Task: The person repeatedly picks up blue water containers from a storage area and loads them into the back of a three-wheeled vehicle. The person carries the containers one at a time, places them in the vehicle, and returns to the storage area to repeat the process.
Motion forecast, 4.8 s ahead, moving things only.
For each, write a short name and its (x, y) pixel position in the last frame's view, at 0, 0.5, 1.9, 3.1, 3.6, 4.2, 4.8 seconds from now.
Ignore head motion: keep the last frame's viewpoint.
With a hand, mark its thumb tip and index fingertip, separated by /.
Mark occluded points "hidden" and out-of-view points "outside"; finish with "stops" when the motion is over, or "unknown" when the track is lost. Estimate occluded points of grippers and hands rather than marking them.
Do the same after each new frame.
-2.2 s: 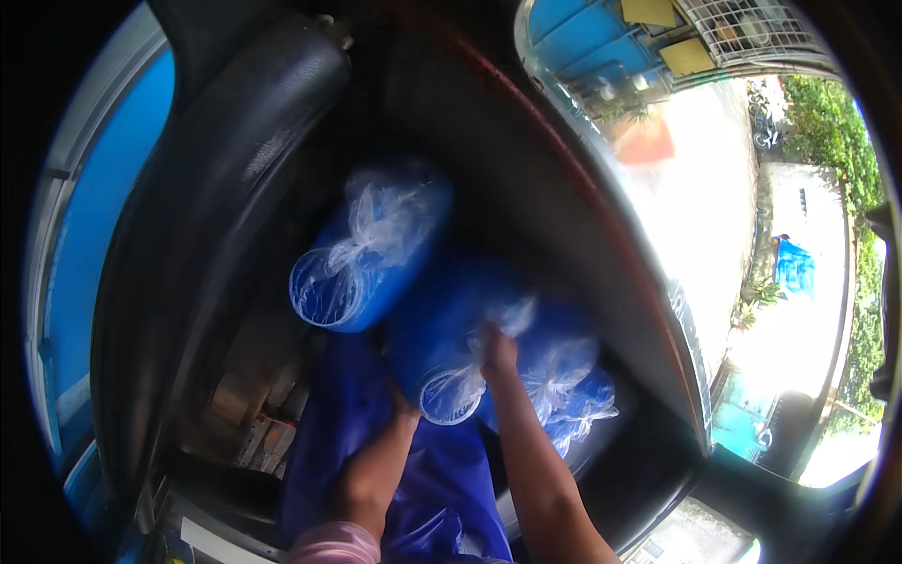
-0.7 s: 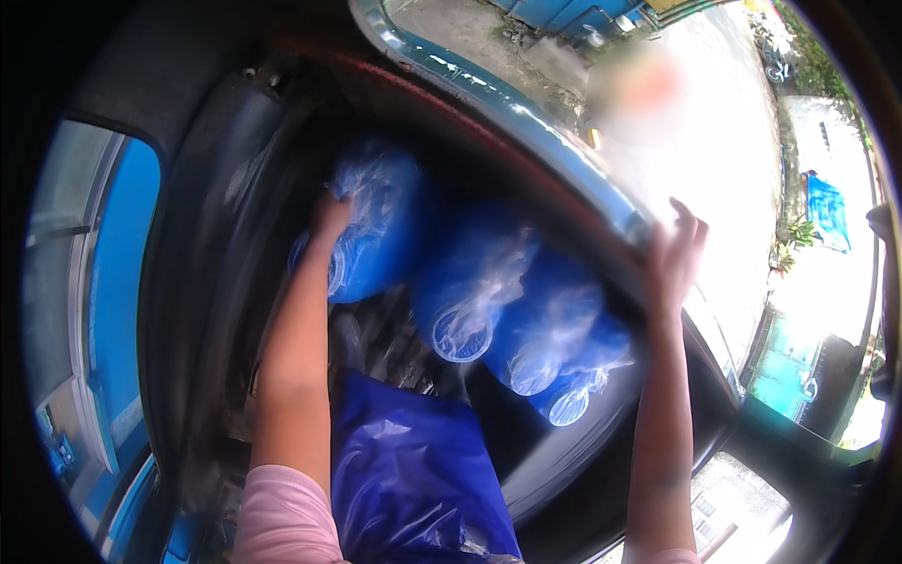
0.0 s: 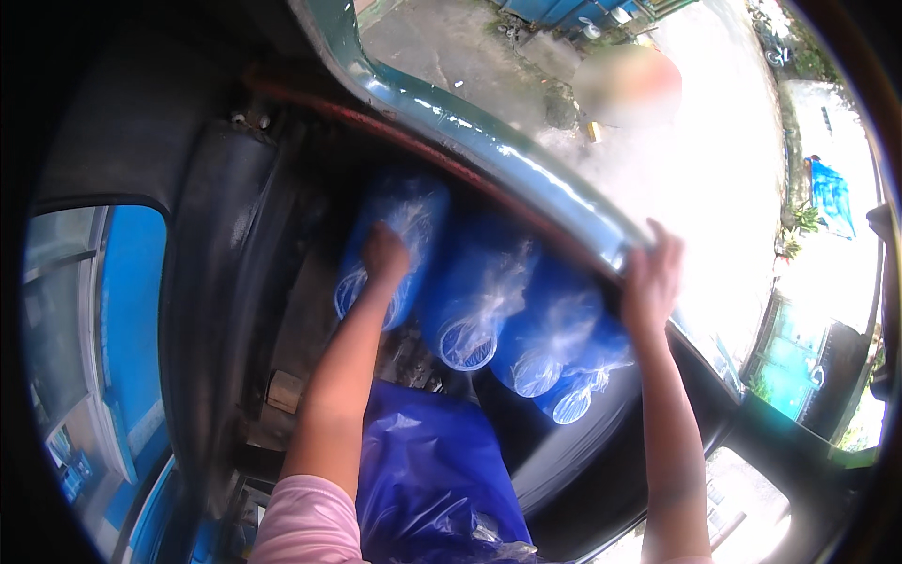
blue water container with plastic-wrapped top: (393, 247) (390, 246) (373, 297) (373, 297) hidden hidden hidden
left hand: (392, 237)/(383, 229) (408, 273)/(384, 242) (349, 535)/(344, 529) outside outside (205, 506)/(202, 501) (168, 452)/(167, 451)
right hand: (635, 243)/(653, 221) (629, 241)/(650, 219) (338, 488)/(330, 480) (225, 464)/(219, 458) (229, 443)/(233, 435) (192, 422)/(192, 413) (187, 377)/(188, 373)

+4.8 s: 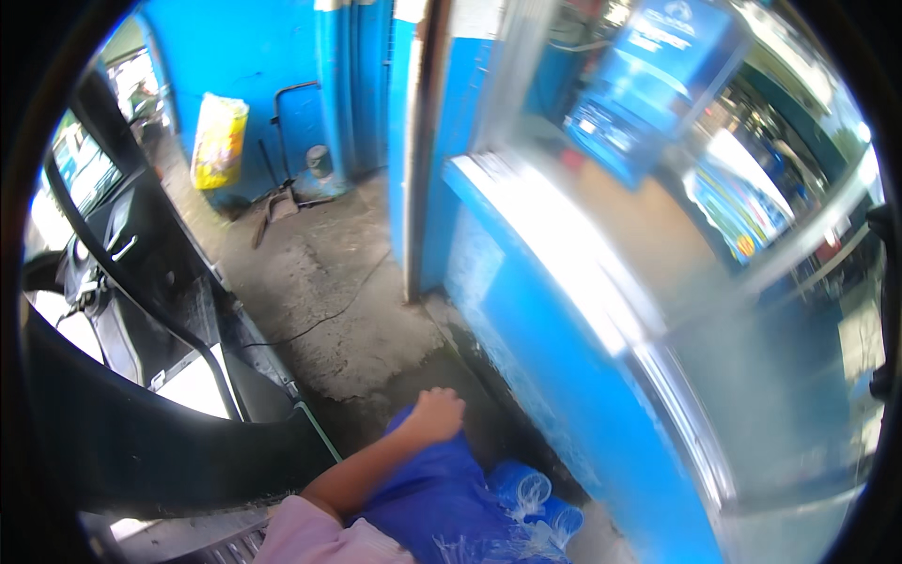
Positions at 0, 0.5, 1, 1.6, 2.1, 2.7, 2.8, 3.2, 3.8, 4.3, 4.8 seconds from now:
left hand: (459, 426)/(458, 410) (350, 323)/(348, 317) (318, 267)/(317, 266) (316, 202)/(316, 203) (324, 140)/(327, 140) (358, 120)/(361, 123) (373, 111)/(375, 115) (429, 94)/(431, 97) (507, 89)/(510, 93) (552, 90)/(553, 92) (563, 90)/(562, 92)
right hand: (516, 518)/(515, 513) (468, 375)/(470, 369) (396, 239)/(396, 235) (363, 173)/(361, 170) (353, 137)/(354, 137) (404, 148)/(402, 153) (413, 142)/(414, 148) (452, 102)/(450, 106) (531, 117)/(531, 120) (586, 110)/(586, 112) (587, 93)/(585, 95)

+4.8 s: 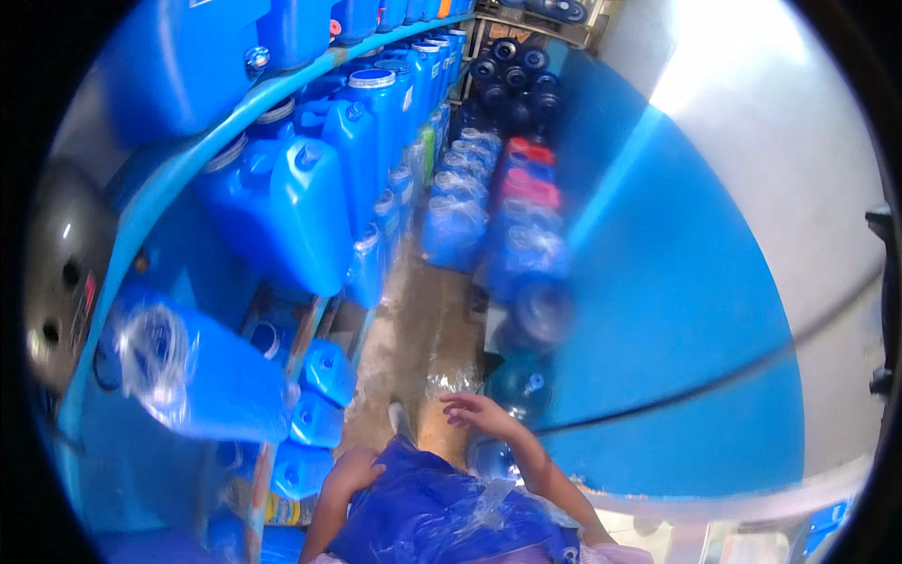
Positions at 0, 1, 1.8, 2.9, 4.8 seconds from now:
blue water container with plastic-wrapped top: (454, 234) (454, 234) (454, 234) (450, 248) (429, 292)
left hand: (385, 468)/(380, 456) (426, 238)/(421, 236) (423, 217)/(418, 218) (437, 254)/(431, 259) (478, 315)/(473, 324)
right hand: (453, 412)/(444, 400) (481, 237)/(480, 237) (460, 232)/(458, 230) (454, 263)/(454, 261) (440, 285)/(436, 288)

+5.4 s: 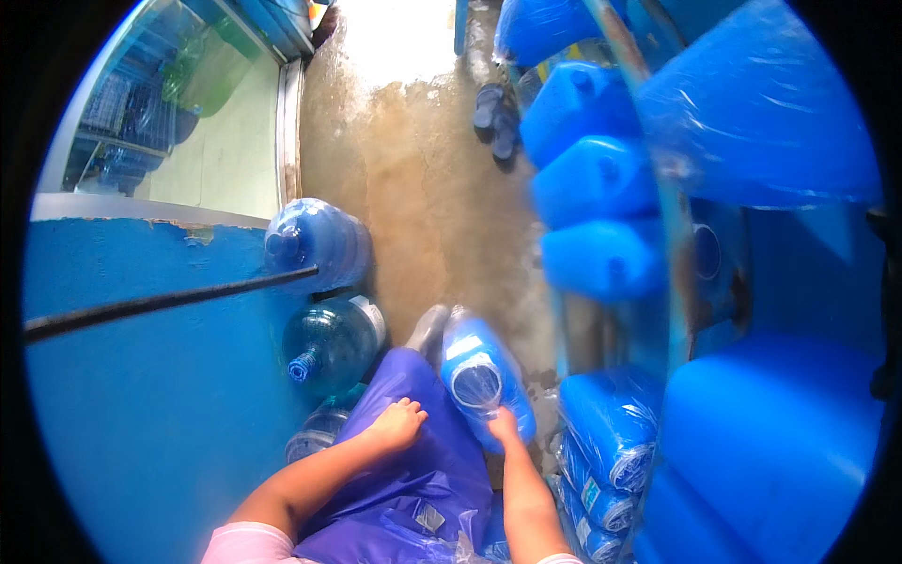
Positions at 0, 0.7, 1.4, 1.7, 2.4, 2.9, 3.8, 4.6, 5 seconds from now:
blue water container with plastic-wrapped top: (485, 381) (486, 377) (490, 381) (487, 381) (485, 383) (484, 383) (479, 362) (496, 155) (485, 106)
left hand: (416, 428)/(421, 419) (409, 412)/(411, 409) (400, 412)/(406, 387) (403, 397)/(403, 355) (394, 366)/(395, 335) (391, 369)/(392, 339) (395, 304)/(407, 288) (309, 74)/(317, 74) (258, 71)/(265, 72)
right hand: (493, 419)/(494, 412) (517, 419)/(527, 408) (483, 420)/(494, 409) (473, 417)/(485, 411) (475, 424)/(485, 419) (476, 421)/(484, 419) (471, 397)/(484, 393) (495, 192)/(511, 199) (483, 123)/(501, 133)

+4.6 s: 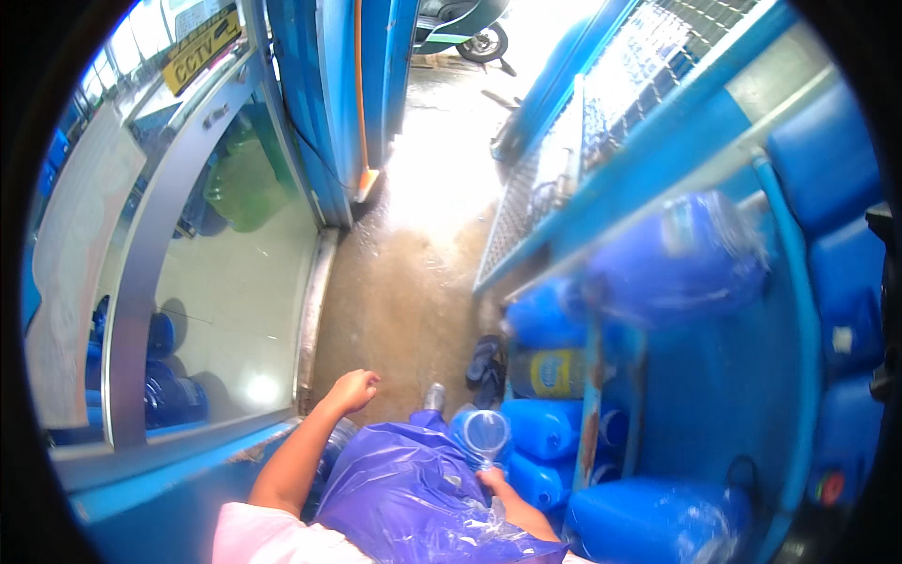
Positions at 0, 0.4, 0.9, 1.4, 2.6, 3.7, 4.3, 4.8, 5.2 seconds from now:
blue water container with plastic-wrapped top: (479, 440) (483, 393) (475, 287) (492, 224) (475, 86) (365, 56) (313, 65) (303, 88) (297, 93)
left hand: (372, 393)/(375, 384) (317, 325)/(320, 320) (389, 156)/(395, 156) (419, 107)/(421, 111) (376, 51)/(375, 53) (226, 44)/(215, 42) (228, 45)/(217, 40) stops
right hand: (472, 475)/(480, 475) (478, 420)/(487, 423) (464, 305)/(472, 317) (474, 222)/(477, 235) (478, 85)/(483, 90) (375, 48)/(377, 50) (322, 57)/(322, 60) (310, 77)/(308, 82) (306, 82)/(303, 87)

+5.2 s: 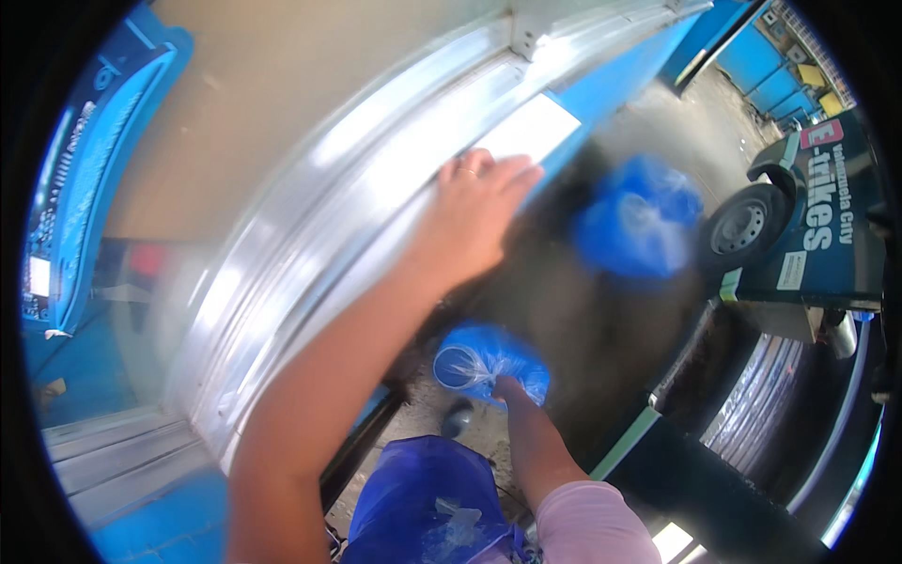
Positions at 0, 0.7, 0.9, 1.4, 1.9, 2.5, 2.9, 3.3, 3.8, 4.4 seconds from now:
left hand: (495, 221)/(535, 175) (498, 219)/(536, 170) (495, 202)/(529, 158) (497, 203)/(531, 158) (486, 204)/(524, 155) (471, 181)/(515, 141) (462, 171)/(508, 131) (466, 175)/(510, 134) (467, 188)/(496, 144) (464, 192)/(491, 145)
right hand: (493, 391)/(498, 383) (510, 397)/(517, 389) (512, 387)/(519, 377) (528, 371)/(530, 358) (545, 448)/(551, 438) (571, 534)/(591, 527) (574, 541)/(594, 534) (562, 526)/(575, 513) (590, 505)/(598, 492) (632, 484)/(637, 468)

